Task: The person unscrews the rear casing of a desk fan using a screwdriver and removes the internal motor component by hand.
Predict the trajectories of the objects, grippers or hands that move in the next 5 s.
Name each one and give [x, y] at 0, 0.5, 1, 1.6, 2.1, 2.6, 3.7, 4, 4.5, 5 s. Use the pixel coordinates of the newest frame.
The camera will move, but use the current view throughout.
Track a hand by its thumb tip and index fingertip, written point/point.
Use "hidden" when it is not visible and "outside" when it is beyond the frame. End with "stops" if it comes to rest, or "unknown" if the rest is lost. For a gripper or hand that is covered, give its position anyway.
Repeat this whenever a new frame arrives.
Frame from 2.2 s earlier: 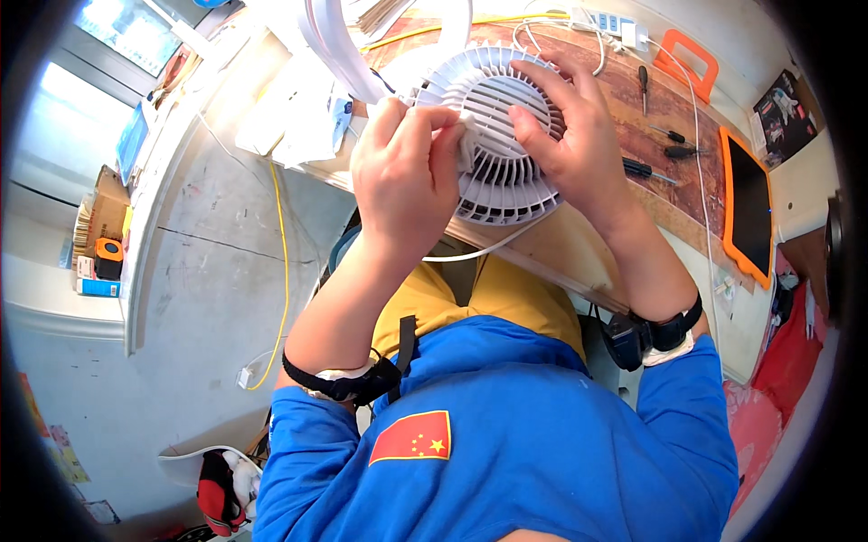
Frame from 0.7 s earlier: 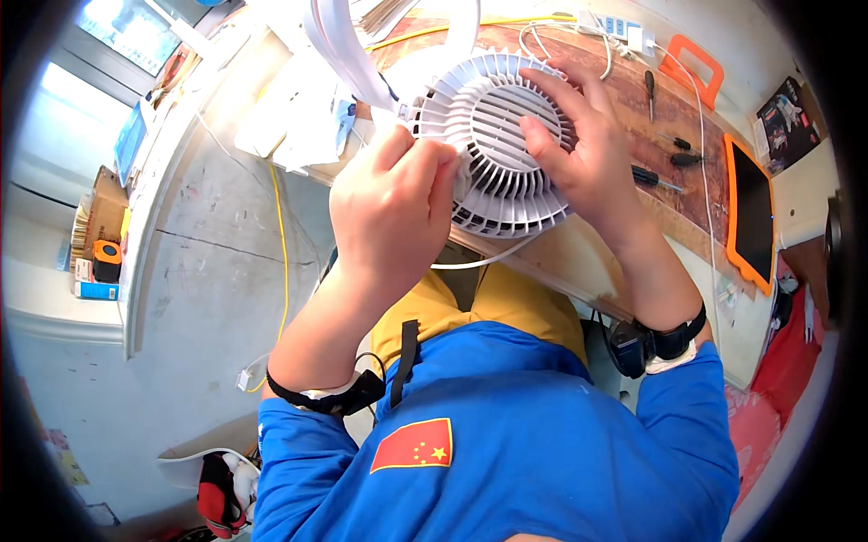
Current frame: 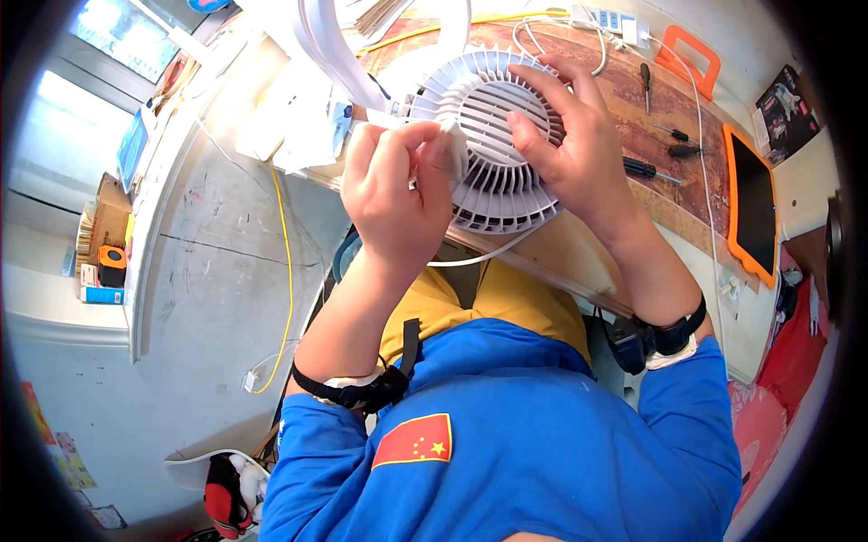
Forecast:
white desk fan: [490, 138] [488, 138] [489, 138] [478, 141] [478, 141] [498, 141] [481, 142] [481, 142] [482, 145] [495, 108]
crumpled white tissue: [457, 152] [450, 164] [464, 148] [434, 259] [412, 179] [448, 162] [464, 330] [605, 257] [589, 242] [589, 242]
left hand: [433, 139]/[434, 138] [435, 149]/[441, 148] [442, 136]/[440, 131] [438, 264]/[440, 260] [431, 168]/[426, 164] [455, 143]/[453, 140] [540, 257]/[546, 246] [545, 266]/[540, 211] [458, 231]/[420, 151] [501, 194]/[431, 96]
right hand: [512, 123]/[523, 73] [511, 122]/[521, 73] [510, 123]/[521, 72] [512, 173]/[513, 108] [549, 179]/[546, 139] [530, 139]/[529, 80] [552, 259]/[558, 251] [664, 205]/[664, 205] [596, 168]/[592, 115] [616, 140]/[591, 98]

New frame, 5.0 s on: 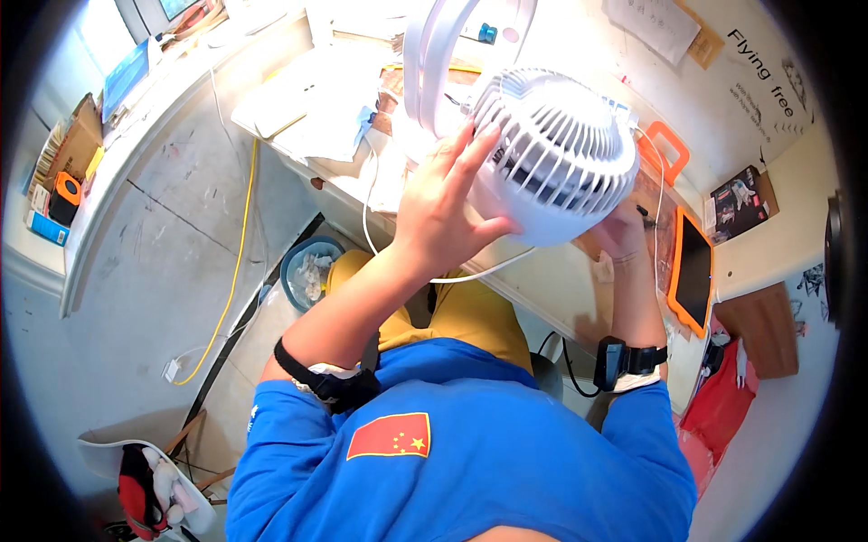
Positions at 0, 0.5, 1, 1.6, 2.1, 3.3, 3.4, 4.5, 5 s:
white desk fan: [549, 160] [549, 122] [523, 69] [511, 83] [522, 98] [525, 102] [525, 102] [512, 69] [506, 85]
left hand: [511, 227]/[497, 133] [546, 191]/[488, 89] [506, 151]/[448, 74] [505, 156]/[478, 96] [477, 174]/[431, 118] [497, 171]/[475, 129] [497, 173]/[475, 129] [450, 113]/[421, 92] [453, 141]/[421, 118]
right hand: [599, 205]/[585, 168] [638, 132]/[594, 115] [627, 102]/[585, 81] [600, 109]/[544, 94] [605, 104]/[570, 76] [592, 88]/[550, 86] [591, 88]/[550, 86] [577, 101]/[552, 88] [559, 130]/[535, 89]

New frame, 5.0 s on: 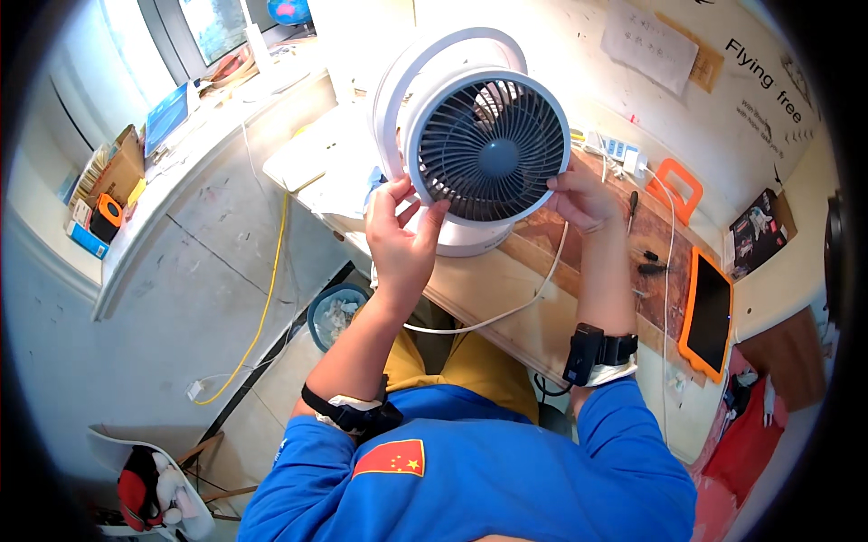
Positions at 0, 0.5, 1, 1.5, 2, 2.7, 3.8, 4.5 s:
white desk fan: [484, 146] [485, 149] [484, 146] [485, 162] [495, 190] [508, 176] [507, 172] [496, 176]
left hand: [444, 202]/[416, 181] [439, 204]/[403, 175] [425, 207]/[399, 160] [419, 224]/[395, 178] [437, 250]/[441, 219] [458, 241]/[456, 202] [418, 154]/[388, 131] [405, 163]/[402, 151]
right hand: [552, 183]/[530, 143] [554, 195]/[535, 145] [557, 193]/[546, 126] [560, 126]/[519, 132] [575, 177]/[536, 149] [577, 155]/[543, 148] [578, 142]/[549, 144] [568, 140]/[539, 144]

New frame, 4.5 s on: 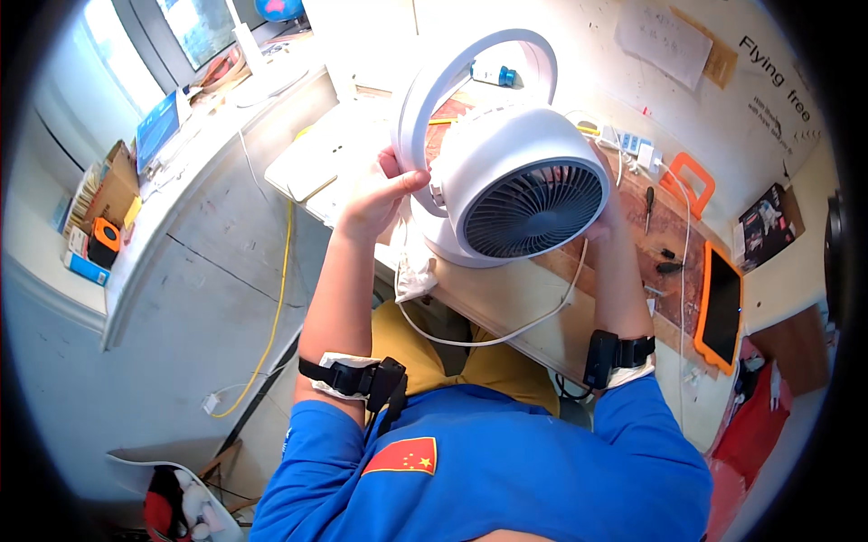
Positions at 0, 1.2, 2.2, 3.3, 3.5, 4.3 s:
white desk fan: [522, 183] [496, 188] [534, 170] [527, 180] [520, 172] [520, 161]
left hand: [429, 176]/[423, 160] [370, 186]/[381, 164] [426, 176]/[423, 151] [415, 180]/[400, 131] [411, 180]/[401, 137] [406, 178]/[390, 141]
right hand: [590, 141]/[561, 145] [570, 148]/[526, 155] [603, 147]/[583, 146] [583, 176]/[561, 175] [570, 175]/[546, 177] [584, 161]/[560, 163]

